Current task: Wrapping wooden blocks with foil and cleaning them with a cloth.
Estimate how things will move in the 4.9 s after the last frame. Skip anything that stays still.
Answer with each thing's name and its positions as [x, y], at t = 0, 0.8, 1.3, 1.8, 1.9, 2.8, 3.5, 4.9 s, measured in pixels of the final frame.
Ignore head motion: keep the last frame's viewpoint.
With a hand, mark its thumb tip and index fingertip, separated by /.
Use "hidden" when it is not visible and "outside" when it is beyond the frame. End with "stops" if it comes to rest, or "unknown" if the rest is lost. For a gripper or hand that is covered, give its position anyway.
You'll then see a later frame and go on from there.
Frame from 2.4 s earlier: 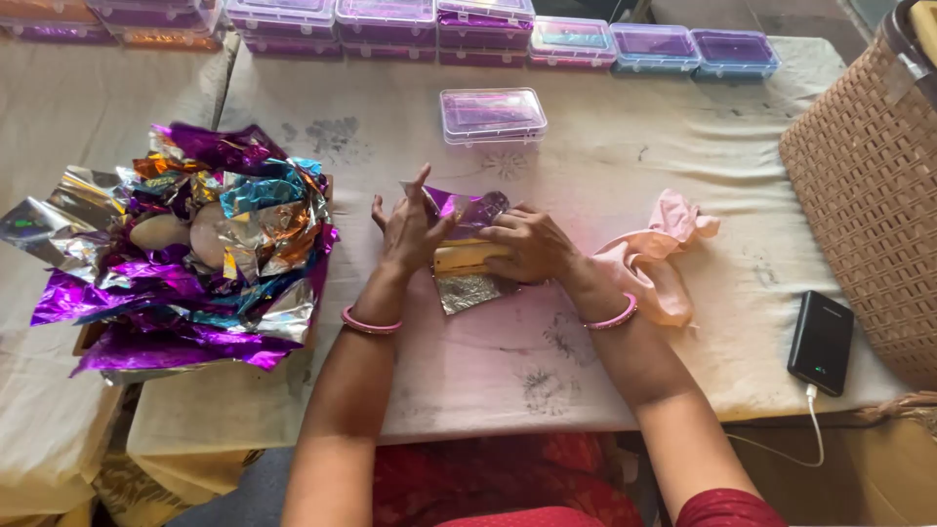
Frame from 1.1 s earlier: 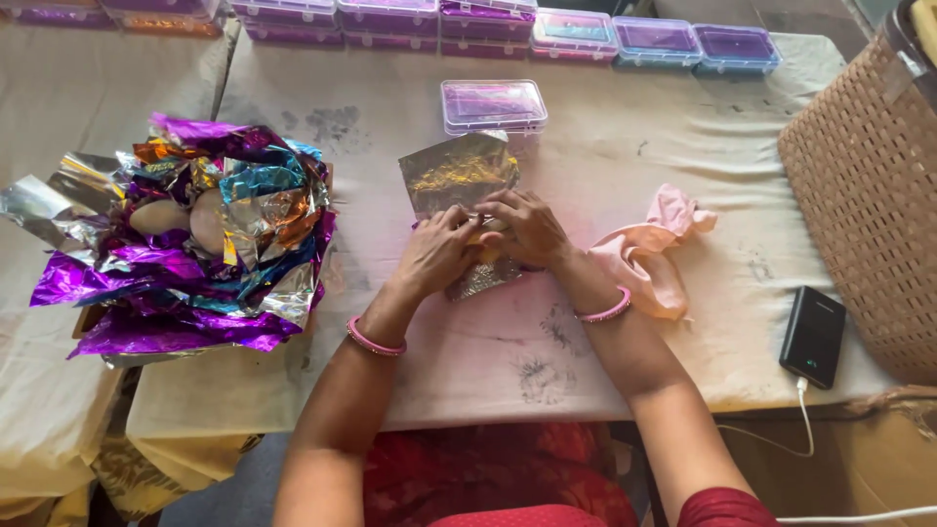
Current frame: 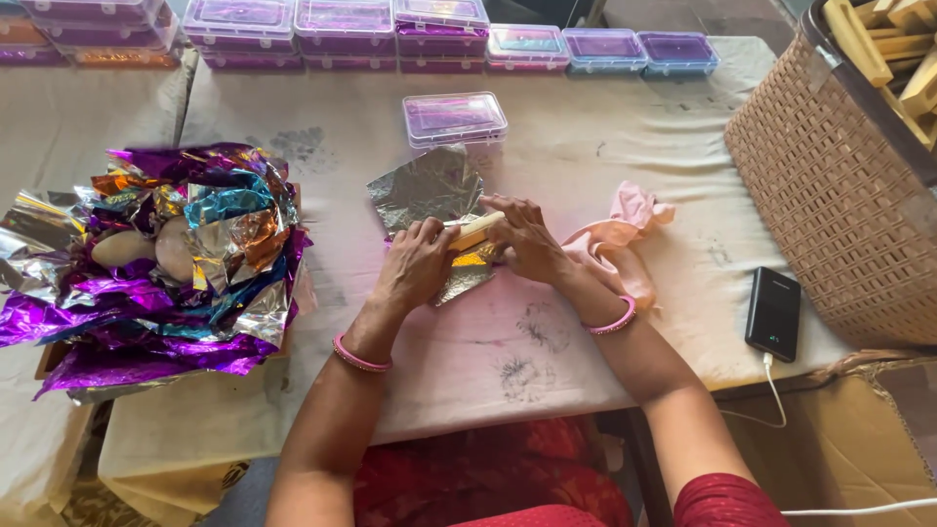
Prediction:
purple and silver foil sheet: [433, 209] [431, 205] [444, 206] [443, 210] [442, 209] [440, 218] [441, 219] [447, 223]
left hand: [454, 256]/[456, 229] [479, 277]/[460, 234] [459, 255]/[449, 241] [448, 249]/[446, 235] [448, 252]/[445, 239] [439, 238]/[432, 220] [444, 240]/[436, 223] [447, 269]/[444, 243]
right hand: [494, 254]/[492, 236] [491, 244]/[488, 229] [486, 249]/[481, 218] [488, 246]/[483, 227] [489, 246]/[484, 232] [485, 252]/[463, 235] [470, 259]/[454, 240] [473, 265]/[481, 231]

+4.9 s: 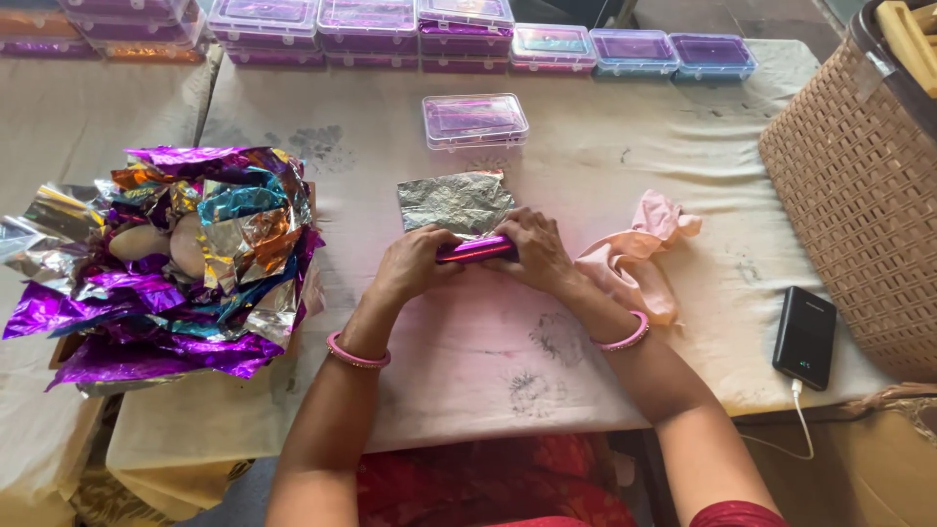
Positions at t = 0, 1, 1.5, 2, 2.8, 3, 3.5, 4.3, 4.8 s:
purple and silver foil sheet: [463, 222] [465, 227] [465, 229] [464, 231] [479, 235] [480, 237] [475, 240] [477, 252] [476, 253]
left hand: [460, 269]/[459, 243] [460, 278]/[453, 249] [456, 272]/[452, 252] [451, 255]/[448, 248] [469, 253]/[465, 247] [466, 258]/[465, 248] [467, 251]/[462, 245] [435, 256]/[452, 241] [438, 251]/[452, 242]
right hand: [487, 265]/[497, 231] [495, 269]/[485, 243] [495, 269]/[485, 241] [492, 256]/[492, 235] [509, 213]/[509, 201] [508, 225]/[521, 216] [492, 255]/[493, 207] [515, 240]/[498, 231] [508, 251]/[493, 232]

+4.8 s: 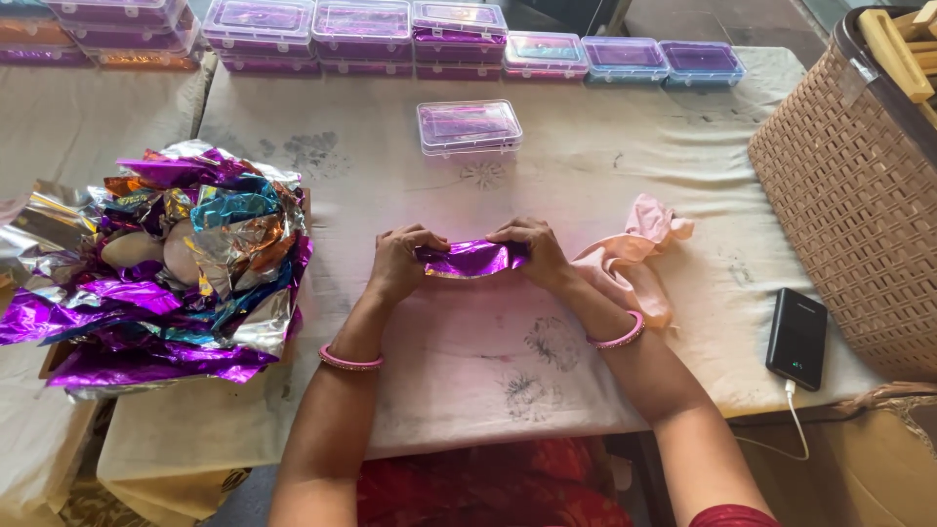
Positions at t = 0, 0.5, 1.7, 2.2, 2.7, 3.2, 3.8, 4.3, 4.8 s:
left hand: [432, 255]/[446, 247] [439, 259]/[443, 245] [453, 257]/[441, 252] [458, 269]/[455, 254] [457, 263]/[454, 257] [457, 264]/[445, 249] [462, 261]/[465, 253] [475, 278]/[478, 242] [467, 265]/[471, 246]

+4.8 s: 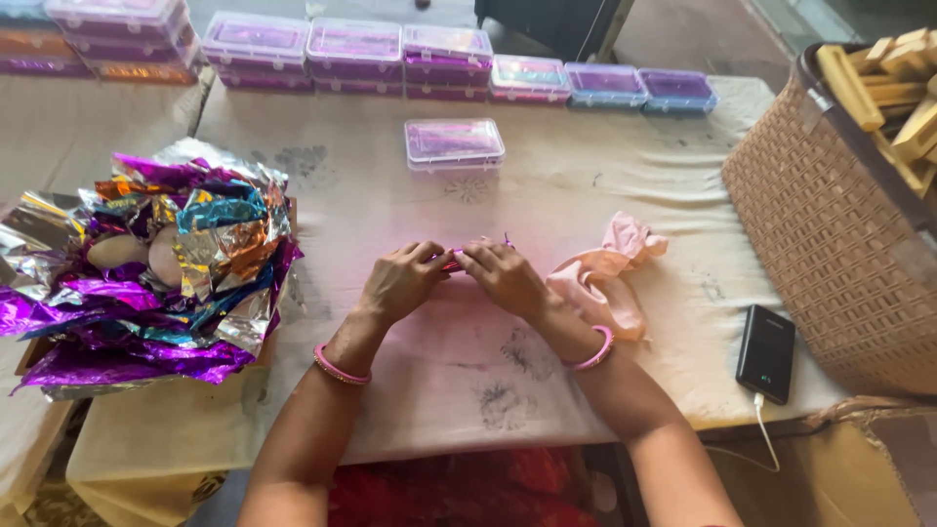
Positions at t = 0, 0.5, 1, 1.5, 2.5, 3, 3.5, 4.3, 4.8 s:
purple and silver foil sheet: [458, 261] [468, 238] [470, 229] [501, 161] [468, 142] [464, 146] [460, 147] [458, 143] [455, 140]
clear plastic box with hinged lid: [454, 143] [454, 143] [454, 143] [458, 128] [467, 130] stops
left hand: [444, 273]/[449, 255] [423, 165]/[416, 178] [408, 142]/[388, 135] [409, 123]/[411, 105] [450, 169]/[439, 138] [449, 175]/[438, 141] [443, 175]/[434, 146] [439, 175]/[434, 145] [442, 165]/[433, 155]
right hand: [476, 269]/[460, 252] [498, 250]/[482, 233] [495, 245]/[489, 224] [526, 173]/[522, 155] [482, 150]/[472, 133] [478, 150]/[473, 141] [459, 159]/[468, 145] [457, 149]/[454, 138] [467, 150]/[458, 146]

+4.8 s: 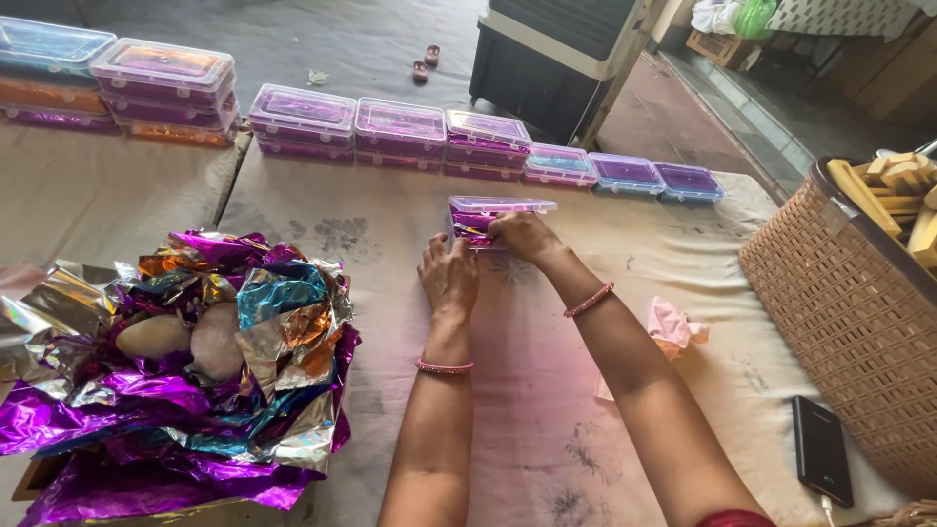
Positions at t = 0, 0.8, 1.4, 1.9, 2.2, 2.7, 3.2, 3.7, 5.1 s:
clear plastic box with hinged lid: [498, 221] [497, 223] [497, 220] [494, 220] [495, 221] [496, 219] [495, 221] [510, 223] [511, 55]
left hand: [473, 253]/[465, 243] [472, 252]/[468, 241] [471, 253]/[470, 240] [470, 253]/[468, 240] [470, 254]/[468, 240] [469, 252]/[467, 241] [465, 256]/[455, 239] [463, 260]/[459, 233] [491, 267]/[480, 270]
right hand: [496, 239]/[487, 235] [485, 229]/[481, 231] [493, 237]/[493, 237] [490, 231]/[483, 230] [490, 234]/[480, 234] [489, 230]/[481, 232] [498, 233]/[507, 212] [504, 252]/[498, 237] [517, 111]/[517, 87]

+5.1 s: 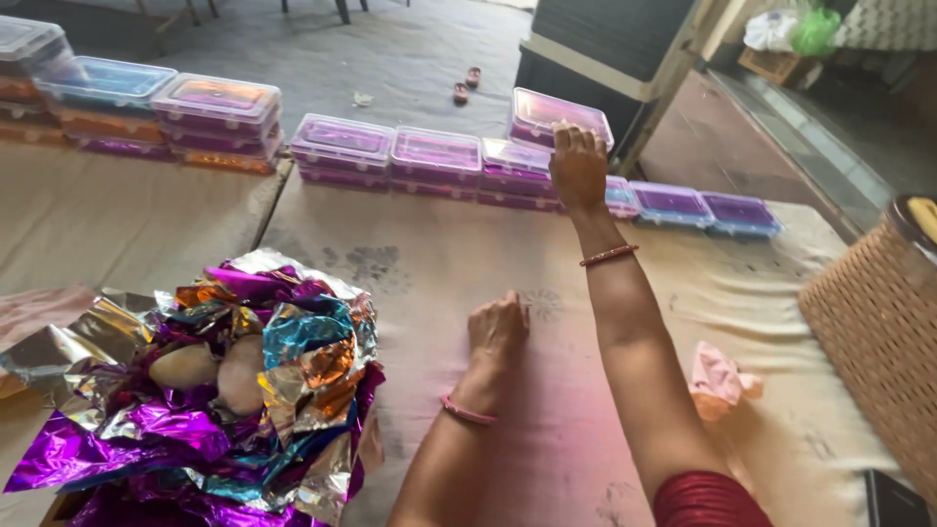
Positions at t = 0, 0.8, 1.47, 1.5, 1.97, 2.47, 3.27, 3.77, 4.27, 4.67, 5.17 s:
clear plastic box with hinged lid: [561, 123] [523, 144] [536, 145] [535, 145] [208, 311] [208, 311] [208, 311] [208, 311] [208, 311] [208, 311] hidden
pair of wooden blocks: hidden hidden hidden hidden hidden hidden [589, 239] [667, 261] outside [509, 374] [495, 402]
left hand: [526, 307]/[515, 309] [524, 306]/[513, 311] [519, 304]/[512, 308] [519, 304]/[511, 308] [476, 295]/[466, 304] [284, 386]/[242, 392] [212, 518]/[174, 501] [239, 506]/[213, 479] [421, 422]/[399, 373] [467, 403]/[417, 341] [469, 420]/[464, 369]
right hand: [559, 148]/[560, 125] [543, 164]/[533, 152] [521, 169]/[512, 147] [520, 170]/[512, 147] [595, 134]/[588, 103] [687, 105]/[730, 62] [611, 231]/[622, 183] [643, 292]/[670, 263] outside [557, 407]/[565, 401] [597, 448]/[628, 413]

